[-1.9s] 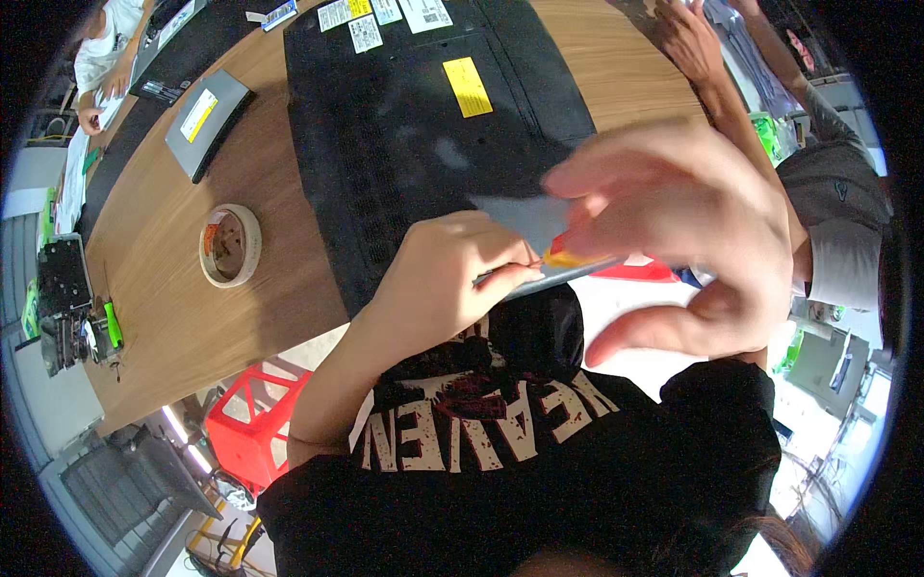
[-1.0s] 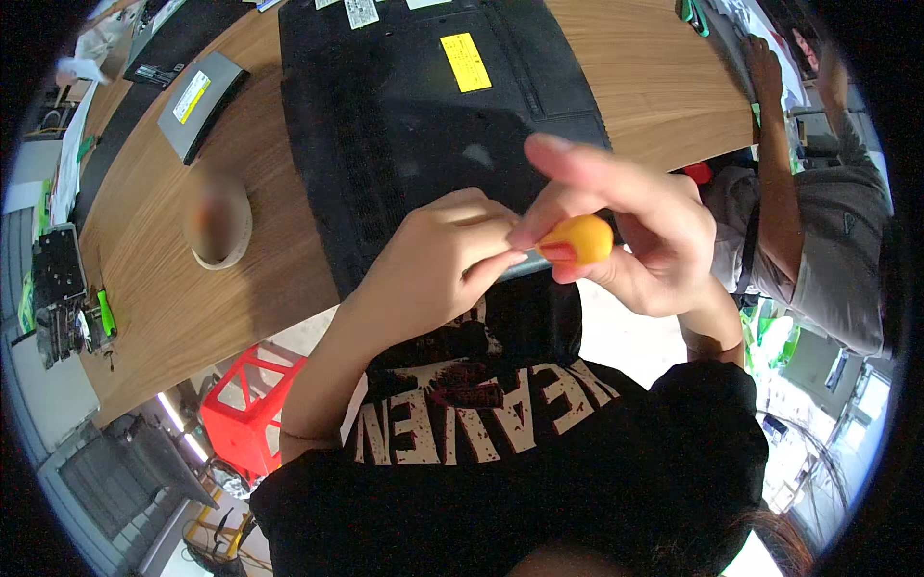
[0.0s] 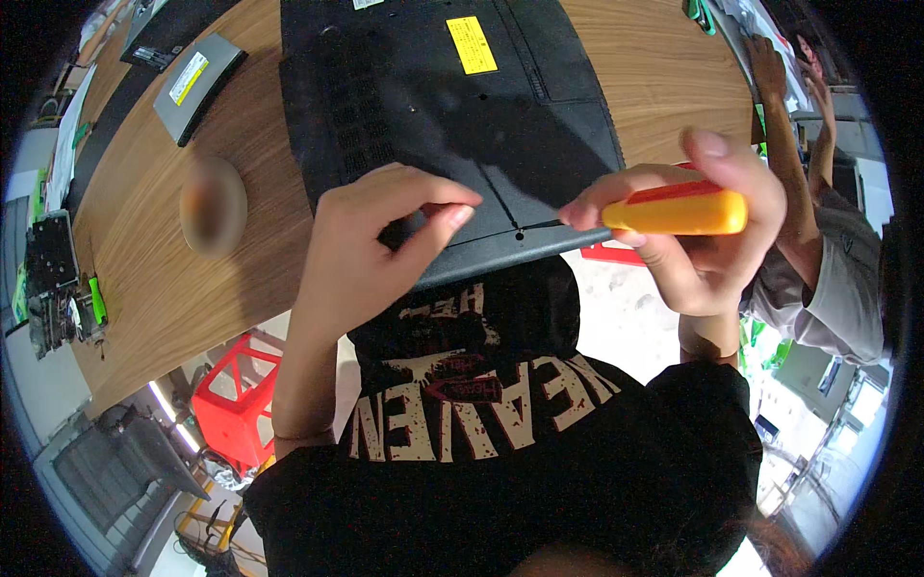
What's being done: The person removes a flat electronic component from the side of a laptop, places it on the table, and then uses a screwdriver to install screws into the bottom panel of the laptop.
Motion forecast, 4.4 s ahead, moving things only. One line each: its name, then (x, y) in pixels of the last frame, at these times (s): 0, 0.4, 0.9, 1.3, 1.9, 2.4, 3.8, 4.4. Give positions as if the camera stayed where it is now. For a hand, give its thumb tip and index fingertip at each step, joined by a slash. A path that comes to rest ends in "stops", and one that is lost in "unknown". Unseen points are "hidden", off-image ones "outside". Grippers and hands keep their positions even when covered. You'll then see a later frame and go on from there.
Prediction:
orange-handled screwdriver: (650, 213) (748, 185) (758, 101) (780, 109) (631, 129) (653, 156) outside outside
small black screw: (475, 206) (475, 233) (207, 218) hidden hidden hidden hidden hidden
left hand: (465, 213)/(470, 197) (461, 248)/(449, 236) (203, 224)/(195, 221) (194, 251)/(193, 239) (358, 244)/(297, 171) (359, 301)/(312, 223) (323, 272)/(321, 261) (325, 275)/(319, 260)
right hand: (625, 232)/(680, 97) (721, 201)/(824, 105) (743, 119)/(777, 62) (753, 104)/(773, 69) (604, 144)/(610, 121) (617, 175)/(630, 144) outside outside

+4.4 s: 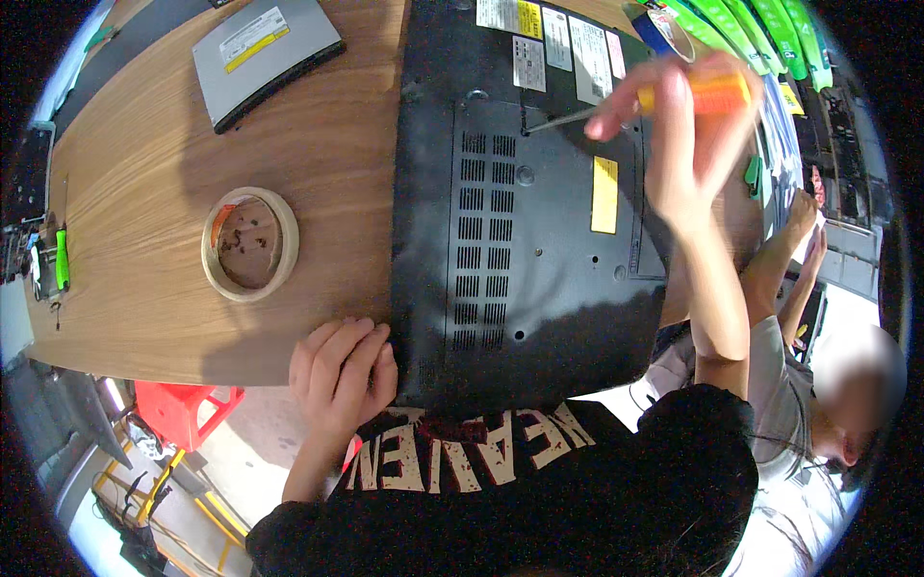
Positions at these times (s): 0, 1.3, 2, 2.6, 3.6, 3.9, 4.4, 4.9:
black laptop: (546, 202) (544, 195) (434, 216) (129, 353) (180, 254) (161, 271) (206, 232) (243, 195)
orange-handled screwdriver: (667, 97) (700, 201) (777, 175) (70, 243) (126, 268) (119, 280) (171, 253) (236, 255)
left hand: (378, 341)/(378, 329) (482, 224)/(465, 195) (397, 572)/(273, 490) (145, 432)/(145, 407) (177, 364)/(175, 352) (159, 370)/(159, 358) (122, 378)/(132, 365) (66, 380)/(55, 354)
right hand: (668, 78)/(678, 61) (674, 207)/(676, 174) (727, 175)/(728, 99) (89, 262)/(83, 253) (143, 257)/(121, 249) (128, 269)/(117, 264) (175, 250)/(159, 199) (222, 256)/(239, 203)

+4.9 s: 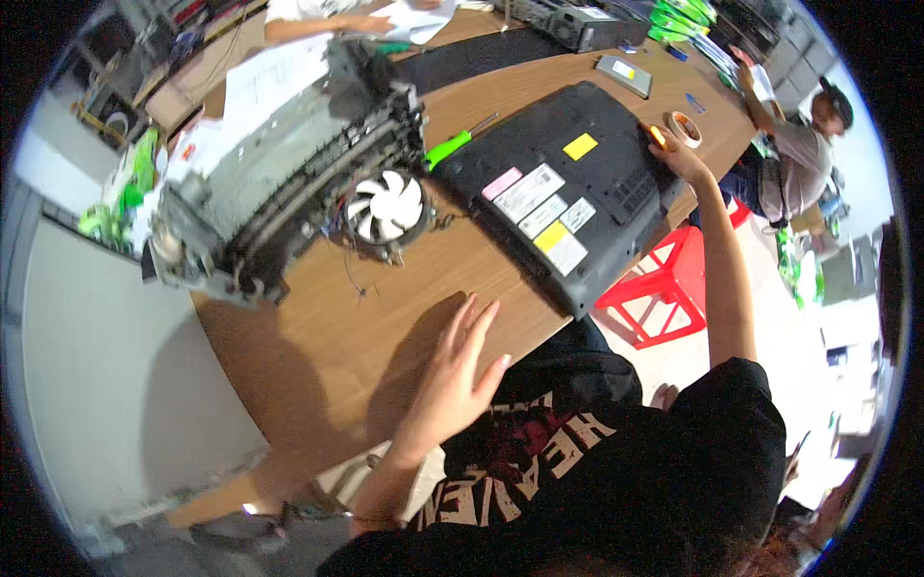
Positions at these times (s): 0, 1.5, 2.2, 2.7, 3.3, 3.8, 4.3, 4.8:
orange-handled screwdriver: (658, 138) (688, 116) (711, 151) (659, 318) (660, 322) (645, 318) (645, 320) (713, 240)
left hand: (505, 357)/(498, 302) (546, 253)/(508, 206) (583, 275)/(579, 256) (576, 265)/(580, 249) (578, 266)/(583, 246) (571, 266)/(580, 240) (604, 225)/(625, 202) (606, 221)/(620, 198)
right hand: (649, 146)/(644, 125) (677, 119)/(679, 118) (738, 148)/(705, 161) (659, 338)/(656, 317) (636, 345)/(652, 323) (636, 340)/(647, 314) (640, 341)/(648, 315) (693, 239)/(705, 244)

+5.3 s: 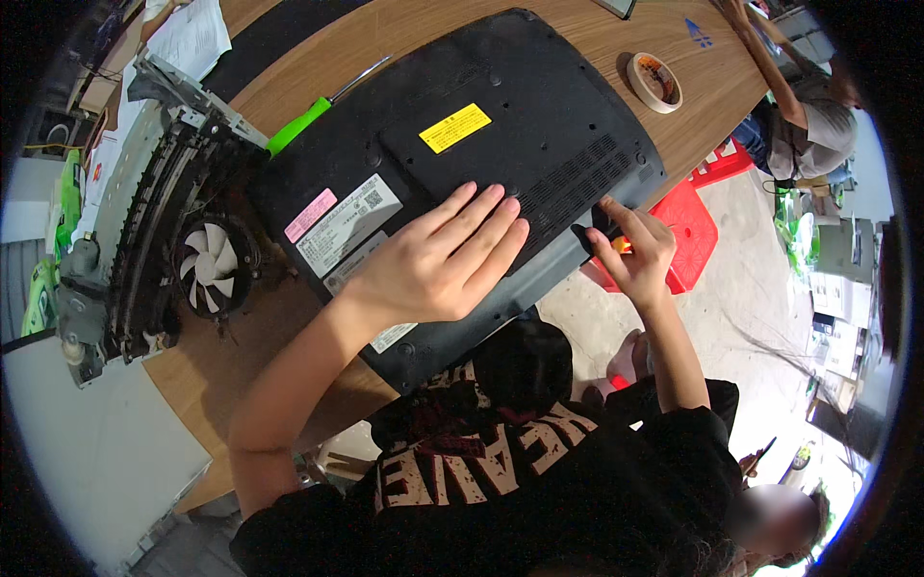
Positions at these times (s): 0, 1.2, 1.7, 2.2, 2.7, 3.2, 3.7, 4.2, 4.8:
orange-handled screwdriver: (622, 245) (597, 288) (515, 314) (525, 355) (548, 452) (684, 251) (663, 184) (664, 188) (666, 193)
left hand: (487, 259)/(511, 222) (505, 402)/(496, 371) (487, 384)/(472, 357) (502, 427)/(467, 368) (492, 486)/(481, 475) (428, 291)/(420, 241) (439, 151)/(403, 122) (441, 145)/(408, 134) (423, 150)/(399, 122)
right hand: (584, 231)/(601, 200) (610, 302)/(595, 334) (527, 327)/(515, 360) (518, 397)/(503, 408) (520, 517)/(520, 483) (727, 220)/(664, 244) (681, 150)/(653, 162) (687, 156)/(655, 167) (688, 158)/(660, 176)

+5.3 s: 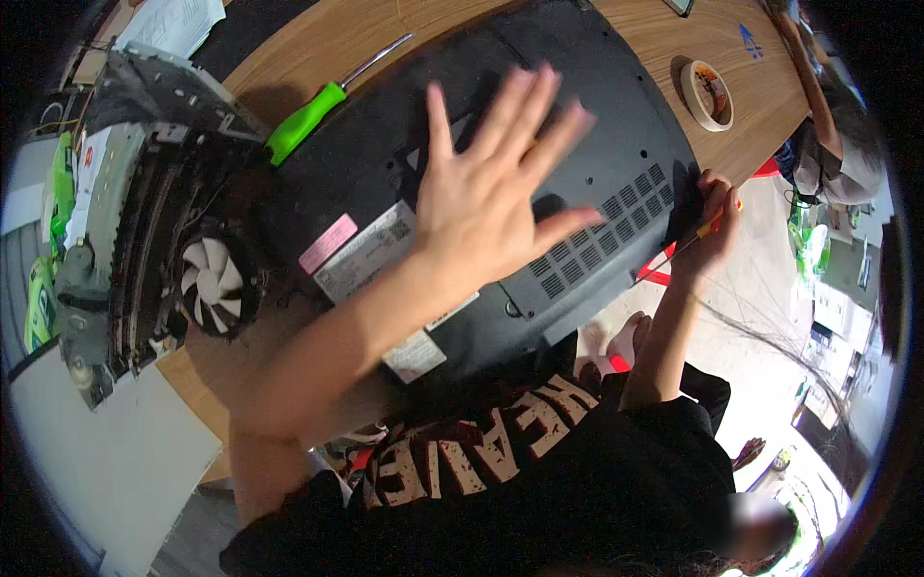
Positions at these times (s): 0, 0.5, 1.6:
orange-handled screwdriver: (710, 225) (706, 219) (541, 173)
left hand: (600, 194)/(604, 72) (664, 200)/(687, 66) (423, 371)/(389, 322)
right hand: (737, 192)/(704, 184) (727, 187)/(698, 180) (492, 172)/(477, 134)

